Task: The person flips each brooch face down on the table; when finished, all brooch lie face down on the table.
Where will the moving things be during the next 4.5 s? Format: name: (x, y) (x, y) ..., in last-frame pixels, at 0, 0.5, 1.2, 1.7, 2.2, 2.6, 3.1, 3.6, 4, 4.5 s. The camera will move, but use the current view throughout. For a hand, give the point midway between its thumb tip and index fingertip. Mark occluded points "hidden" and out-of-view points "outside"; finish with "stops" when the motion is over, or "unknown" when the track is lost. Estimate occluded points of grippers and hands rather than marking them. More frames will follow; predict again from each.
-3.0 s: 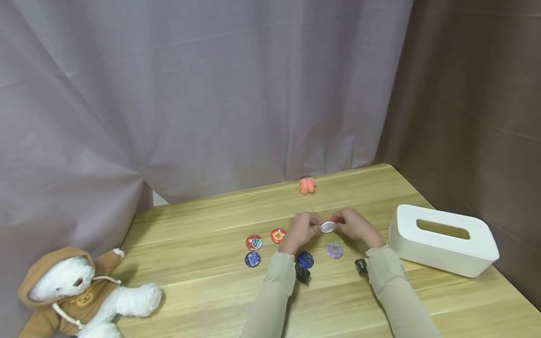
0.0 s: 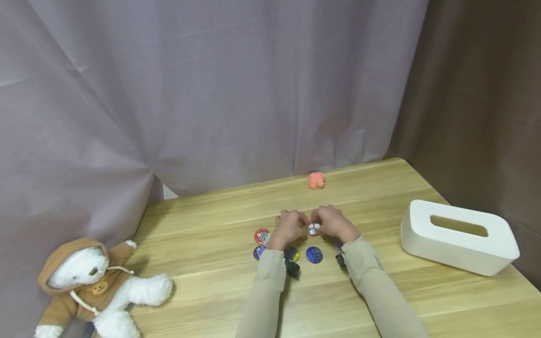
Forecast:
left hand: (316, 230) (317, 230) (315, 225) (314, 224) (315, 227) (314, 226) (304, 213) (296, 222) (294, 231) (292, 233)
right hand: (325, 228) (326, 228) (327, 221) (325, 225) (323, 228) (323, 228) (310, 217) (304, 225) (301, 231) (302, 230)

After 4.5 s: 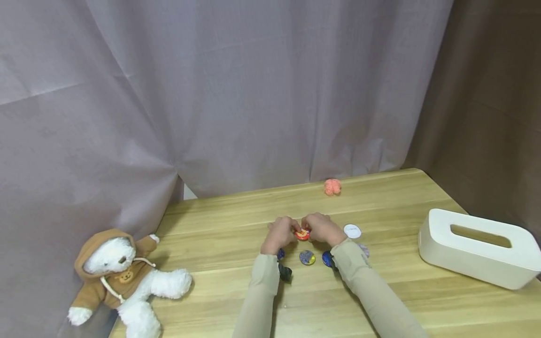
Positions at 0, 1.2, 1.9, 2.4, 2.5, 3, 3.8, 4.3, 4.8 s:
left hand: (307, 236) (303, 232) (306, 232) (307, 233) (308, 233) (297, 224) (284, 231) (283, 238) (282, 239)
right hand: (317, 234) (315, 227) (317, 230) (318, 234) (318, 234) (309, 222) (294, 231) (294, 238) (294, 238)

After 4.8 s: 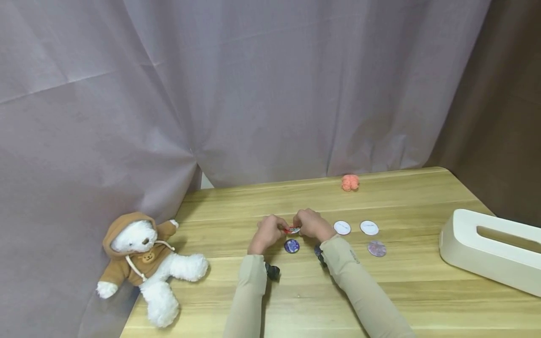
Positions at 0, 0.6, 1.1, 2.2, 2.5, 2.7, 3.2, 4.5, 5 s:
left hand: (296, 232) (298, 228) (299, 228) (298, 228) (297, 229) (297, 228) (296, 228) (296, 248) (296, 249)
right hand: (309, 232) (308, 227) (309, 228) (309, 229) (309, 229) (310, 229) (310, 228) (307, 247) (308, 249)

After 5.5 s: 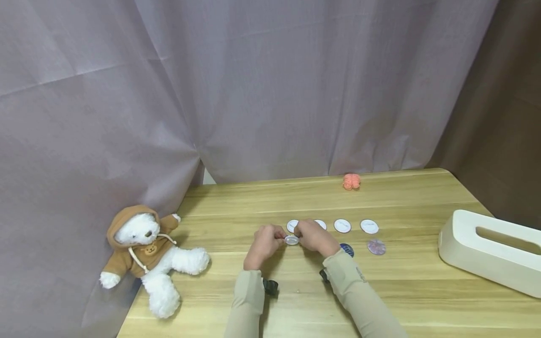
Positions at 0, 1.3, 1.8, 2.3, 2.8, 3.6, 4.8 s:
left hand: (295, 240) (299, 244) (300, 246) (309, 238) (322, 244) (326, 248) (321, 245)
right hand: (312, 239) (307, 243) (309, 242) (317, 232) (335, 243) stops

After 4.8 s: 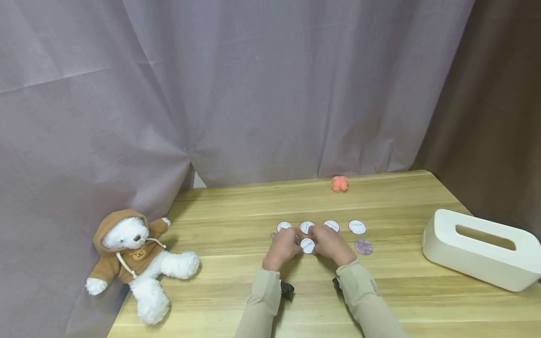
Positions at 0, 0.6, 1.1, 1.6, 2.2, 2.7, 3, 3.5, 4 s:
left hand: (311, 245) (311, 246) (319, 236) (332, 248) (338, 254) (341, 245) (337, 244) (337, 247) (340, 242)
right hand: (322, 246) (320, 245) (327, 238) (345, 248) (348, 252) (347, 248) (346, 246) (347, 247) (351, 239)

